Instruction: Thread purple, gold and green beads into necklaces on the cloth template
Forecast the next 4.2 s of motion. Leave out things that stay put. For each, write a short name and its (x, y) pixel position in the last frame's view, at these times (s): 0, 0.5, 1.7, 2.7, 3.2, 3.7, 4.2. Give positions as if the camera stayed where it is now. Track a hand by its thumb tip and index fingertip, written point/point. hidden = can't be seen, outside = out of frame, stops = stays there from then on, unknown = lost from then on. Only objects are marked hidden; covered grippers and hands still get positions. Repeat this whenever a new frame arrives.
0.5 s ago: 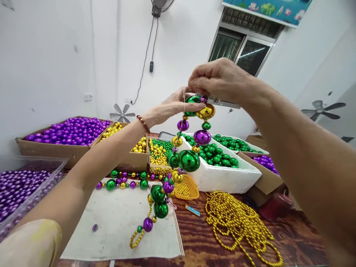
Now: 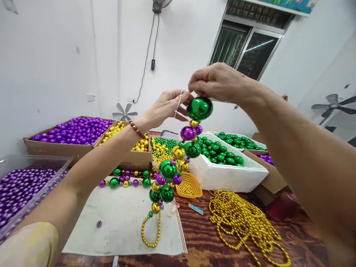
large purple, gold and green bead necklace: (177, 159) (185, 180) (160, 189) (166, 202) (160, 203) (155, 211) (157, 215)
left hand: (199, 93)/(195, 102) (202, 107)/(199, 106) (159, 159)/(157, 160) (161, 185)/(159, 185) (147, 188)/(145, 189) (135, 211)/(132, 215) (131, 221)/(129, 226)
right hand: (195, 85)/(191, 93) (188, 97)/(190, 103) (164, 175)/(161, 176) (150, 182)/(148, 181) (150, 200)/(149, 205) (158, 168)/(157, 167) (186, 202)/(185, 203)

